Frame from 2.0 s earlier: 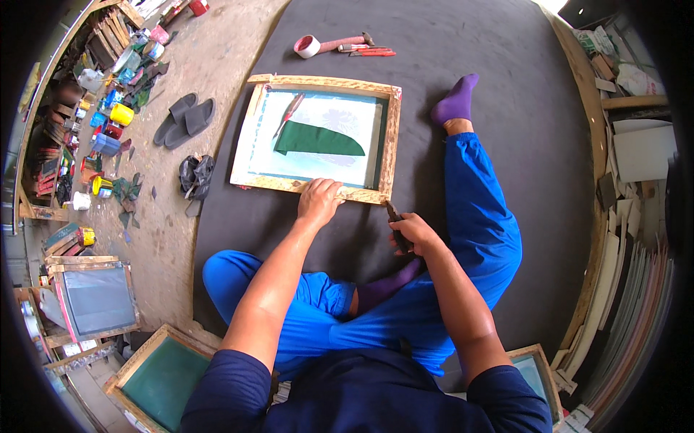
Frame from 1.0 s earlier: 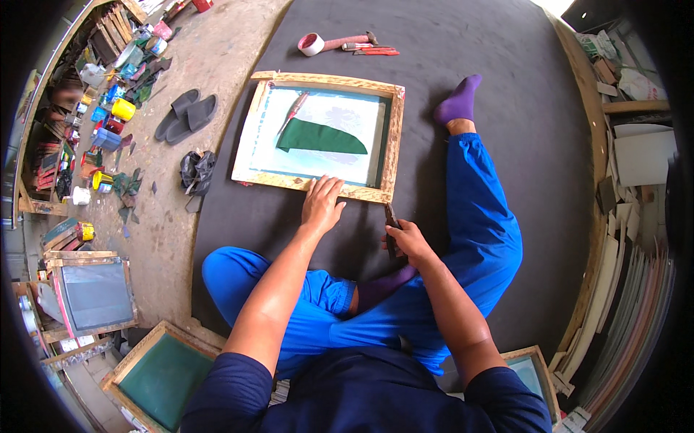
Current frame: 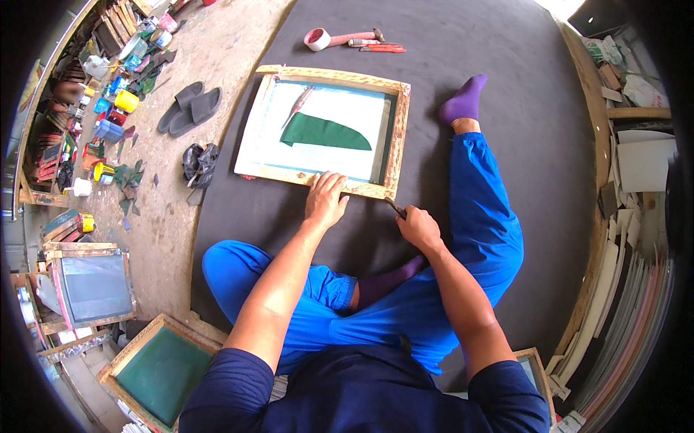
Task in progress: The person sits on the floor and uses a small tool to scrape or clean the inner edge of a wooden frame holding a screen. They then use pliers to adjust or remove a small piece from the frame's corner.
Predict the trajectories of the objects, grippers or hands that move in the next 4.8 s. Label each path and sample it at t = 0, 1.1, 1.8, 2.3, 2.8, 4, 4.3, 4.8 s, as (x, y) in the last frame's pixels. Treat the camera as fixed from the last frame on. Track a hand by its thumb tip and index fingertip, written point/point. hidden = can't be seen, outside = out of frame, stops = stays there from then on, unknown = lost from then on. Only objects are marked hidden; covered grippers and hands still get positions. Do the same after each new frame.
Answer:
dark metal pliers: (401, 213) (402, 206) (387, 220) (386, 225) (394, 216) (388, 212) (390, 211) (362, 226)
left hand: (346, 197)/(344, 176) (347, 195)/(345, 175) (359, 214)/(361, 201) (342, 213)/(338, 213) (316, 222)/(303, 223) (353, 216)/(343, 218) (357, 214)/(347, 215) (347, 204)/(355, 212)
right hand: (398, 217)/(407, 218) (409, 209)/(410, 211) (386, 225)/(393, 220) (381, 223)/(378, 229) (397, 204)/(380, 210) (383, 215)/(389, 219) (386, 214)/(392, 216) (362, 231)/(371, 231)

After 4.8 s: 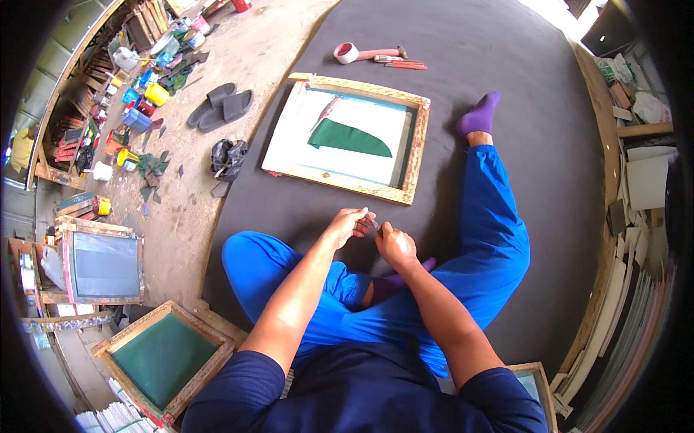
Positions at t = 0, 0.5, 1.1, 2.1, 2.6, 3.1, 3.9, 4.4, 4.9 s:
dark metal pliers: (378, 229) (352, 232) (403, 221) (399, 216) (390, 228) (355, 236) (399, 223) stops
left hand: (365, 207)/(372, 216) (334, 205)/(333, 212) (338, 206)/(331, 208) (360, 208)/(354, 208) (371, 209)/(372, 210) (341, 211)/(346, 218) (328, 206)/(319, 209) (329, 207)/(322, 210) (335, 208)/(329, 209)
right hand: (378, 234)/(386, 234) (347, 228)/(344, 235) (404, 213)/(393, 218) (395, 218)/(399, 224) (384, 231)/(393, 235) (347, 241)/(352, 244) (400, 212)/(390, 215) (401, 214)/(389, 214) (392, 215)/(391, 223)

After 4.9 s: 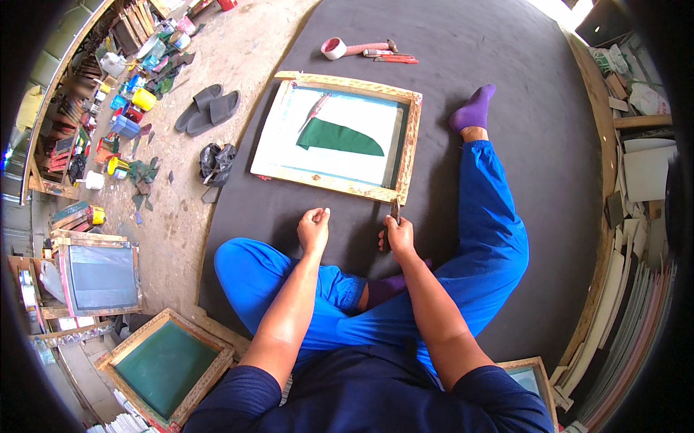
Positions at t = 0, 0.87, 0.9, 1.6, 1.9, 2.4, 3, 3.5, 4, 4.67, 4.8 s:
dark metal pliers: (395, 218) (394, 211) (392, 213) (363, 243) (364, 243) (363, 239) (364, 233) (393, 223) (395, 222) (406, 219) (406, 218)
left hand: (327, 209)/(321, 211) (355, 215)/(349, 213) (355, 214)/(350, 212) (349, 217)/(349, 221) (350, 218)/(349, 223) (344, 216)/(344, 220) (315, 206)/(316, 213) (317, 208)/(314, 217) (317, 208)/(314, 216) (322, 210)/(319, 217) (323, 211)/(320, 218)
right hand: (386, 215)/(385, 223) (385, 215)/(394, 220) (384, 216)/(393, 221) (355, 246)/(356, 245) (356, 246)/(359, 249) (353, 240)/(362, 245) (357, 233)/(362, 242) (394, 214)/(382, 217) (390, 215)/(385, 222) (399, 217)/(399, 225) (399, 218)/(400, 225)

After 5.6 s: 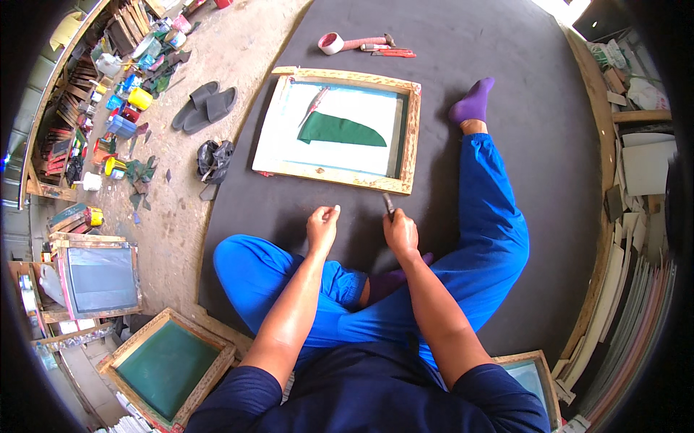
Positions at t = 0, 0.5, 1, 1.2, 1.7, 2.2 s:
dark metal pliers: (390, 211) (360, 229) (360, 234) (362, 237) (416, 210) (425, 204)
right hand: (385, 215)/(394, 220) (357, 236)/(366, 234) (349, 238)/(357, 242) (353, 241)/(360, 244) (408, 212)/(415, 221) (418, 203)/(422, 211)

